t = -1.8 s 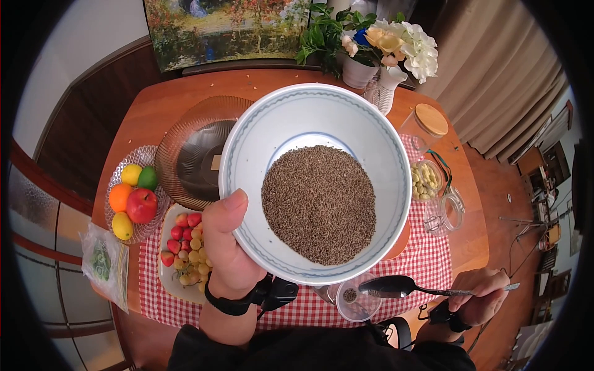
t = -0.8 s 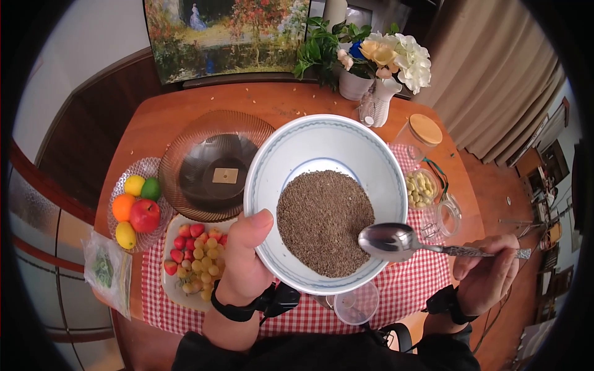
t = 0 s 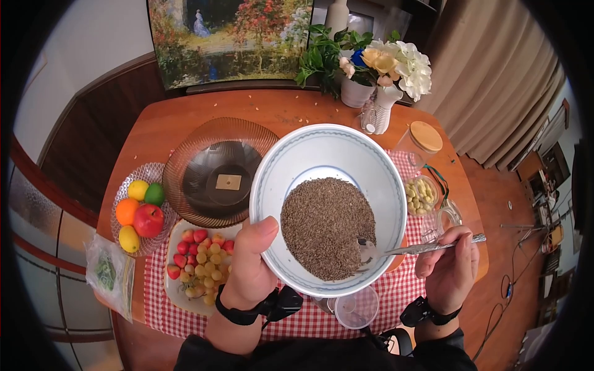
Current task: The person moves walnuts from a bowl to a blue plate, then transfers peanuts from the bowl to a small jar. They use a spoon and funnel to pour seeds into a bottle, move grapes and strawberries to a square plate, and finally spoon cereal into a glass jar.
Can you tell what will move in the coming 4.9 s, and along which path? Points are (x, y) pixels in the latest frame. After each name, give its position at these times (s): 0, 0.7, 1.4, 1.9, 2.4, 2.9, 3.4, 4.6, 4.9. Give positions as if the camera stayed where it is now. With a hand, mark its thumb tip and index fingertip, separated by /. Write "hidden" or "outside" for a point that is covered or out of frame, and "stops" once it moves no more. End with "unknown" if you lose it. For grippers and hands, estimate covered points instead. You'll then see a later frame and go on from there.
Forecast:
white and blue bowl of seeds: (328, 211) (324, 208) (322, 208) (322, 208) (323, 209) (322, 209) (314, 209) (298, 207) (309, 209)
metal spoon: (418, 249) (409, 251) (423, 295) (419, 295) (421, 295) (423, 297) (422, 302) (456, 243) (445, 236)
left hand: (260, 221)/(301, 187) (252, 217)/(297, 183) (244, 218)/(288, 179) (245, 218)/(288, 180) (243, 220)/(289, 182) (246, 218)/(291, 181) (243, 216)/(291, 182) (234, 205)/(257, 182) (253, 203)/(275, 181)
right hand: (472, 233)/(445, 240) (482, 236)/(455, 242) (487, 270)/(468, 276) (481, 275)/(457, 282) (482, 276)/(458, 282) (484, 281)/(461, 287) (490, 297)/(466, 298) (497, 247)/(459, 248) (467, 247)/(433, 237)

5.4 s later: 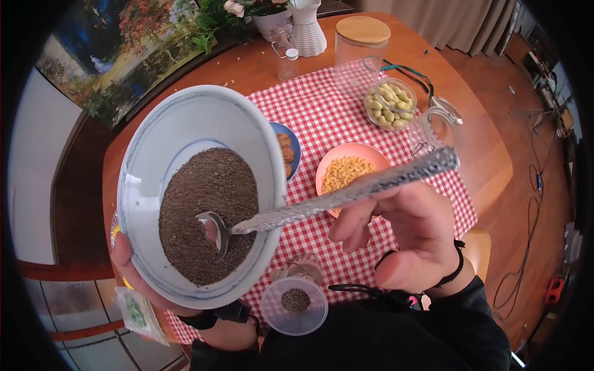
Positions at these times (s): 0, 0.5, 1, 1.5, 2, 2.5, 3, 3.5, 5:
white and blue bowl of seeds: (201, 198) (187, 196) (194, 195) (192, 197) (152, 216) (131, 235) (128, 245) (125, 248) hidden
metal spoon: (306, 209) (287, 185) (290, 188) (277, 192) (182, 220) (142, 249) (144, 266) (139, 272) hidden
left hand: (113, 237)/(144, 192) (112, 245)/(137, 198) (110, 242)/(136, 196) (109, 248)/(128, 202) (112, 251)/(120, 211) (104, 263)/(106, 227) (99, 272)/(100, 229) (101, 274)/(100, 234) unknown
right hand: (380, 269)/(342, 198) (343, 255)/(312, 243) (344, 252)/(312, 240) (322, 254)/(306, 239) (307, 255)/(288, 240) (343, 258)/(323, 245) (317, 310)/(300, 303) (317, 297)/(312, 290) (314, 240)/(311, 236)

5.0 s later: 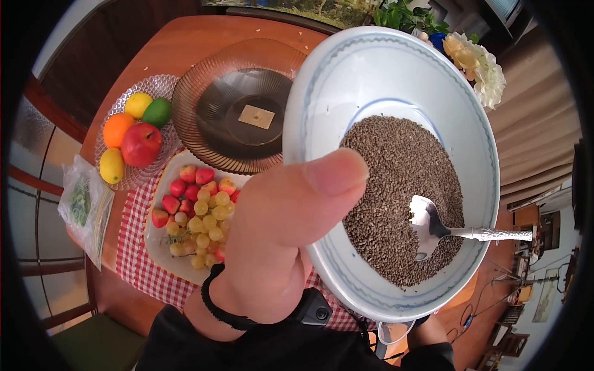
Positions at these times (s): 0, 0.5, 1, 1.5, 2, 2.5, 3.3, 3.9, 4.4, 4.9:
white and blue bowl of seeds: hidden hidden hidden hidden hidden hidden hidden hidden (391, 181) (435, 207)
metal spoon: hidden hidden hidden hidden hidden hidden hidden hidden (466, 243) (496, 260)
right hand: (367, 264)/(362, 259) (439, 290)/(431, 278) (416, 328)/(430, 305) (367, 250)/(372, 237) (345, 248)/(350, 237) (341, 248)/(345, 237) (345, 250)/(349, 239) (338, 248)/(342, 237) (412, 284)/(411, 272) (413, 329)/(413, 321)

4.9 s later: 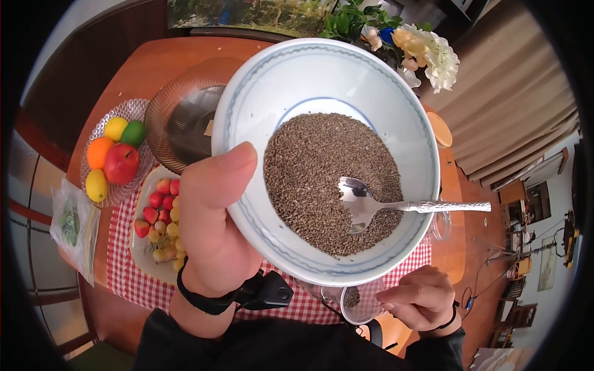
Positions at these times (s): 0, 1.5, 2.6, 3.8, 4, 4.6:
white and blue bowl of seeds: (327, 163) (307, 159) hidden hidden (298, 161) (292, 160)
metal spoon: (414, 206) (397, 204) hidden hidden (383, 210) (379, 210)
clear plastic funnel: (362, 302) (371, 302) (369, 303) (379, 305) (381, 306) (374, 306)
left hand: (213, 162)/(269, 120) (217, 172)/(242, 138) unknown
right hand: (382, 305)/(378, 295) (350, 315)/(373, 269) (348, 314)/(373, 269) (358, 315)/(388, 268) (356, 313)/(388, 267) (352, 308)/(375, 273)

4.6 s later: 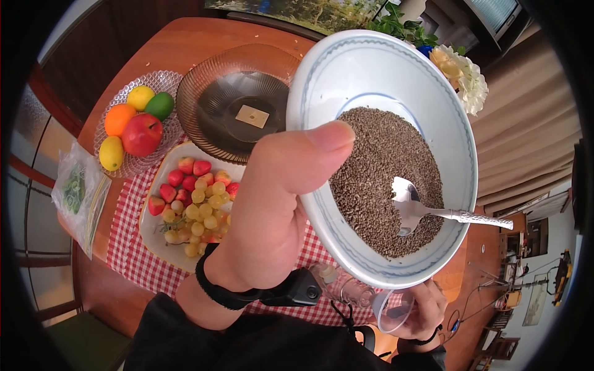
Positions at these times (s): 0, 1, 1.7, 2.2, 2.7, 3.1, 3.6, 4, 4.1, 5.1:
white and blue bowl of seeds: (381, 160) (381, 161) (382, 160) (381, 161) (381, 160) (379, 160) (387, 161) (412, 161) (419, 163) (425, 205)
metal spoon: (452, 215) (451, 216) (451, 216) (450, 215) (449, 215) (448, 214) (460, 217) (481, 224) (484, 228) (502, 256)
left hand: (314, 172)/(342, 130) (319, 167)/(350, 126) (317, 186)/(341, 145) (334, 192)/(358, 154) (320, 175)/(349, 142) (317, 182)/(346, 140) (311, 148)/(333, 113) (287, 132)/(339, 97) (322, 150)/(365, 108) (349, 192)/(365, 150)
right hand: (370, 311)/(399, 279) (376, 323)/(415, 278) (373, 327)/(416, 276) (374, 327)/(414, 277) (373, 328)/(416, 275) (372, 329)/(416, 277) (363, 315)/(394, 272) (369, 334)/(407, 268) (396, 341)/(429, 257) (533, 293)/(525, 281)

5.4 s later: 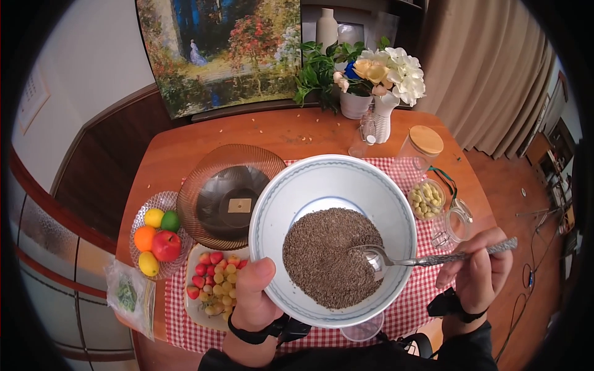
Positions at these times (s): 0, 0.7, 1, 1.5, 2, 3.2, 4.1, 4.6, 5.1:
white and blue bowl of seeds: (332, 241) (328, 239) (326, 239) (329, 237) (329, 235) hidden (317, 231) stops
metal spoon: (427, 261) (409, 254) (404, 254) (400, 263) (405, 263) (422, 303) (425, 303) (429, 307) (450, 309)
left hand: (261, 263)/(299, 218) (251, 259)/(293, 216) (251, 259)/(291, 214) (251, 258)/(290, 214) (251, 254)/(287, 210) unknown
right hand: (477, 248)/(470, 247) (472, 225)/(460, 228) (464, 223)/(453, 226) (457, 230)/(444, 234) (463, 238)/(449, 239) (471, 276)/(460, 277) (475, 286)/(462, 286) (476, 295)/(467, 292) (509, 296)/(501, 296)

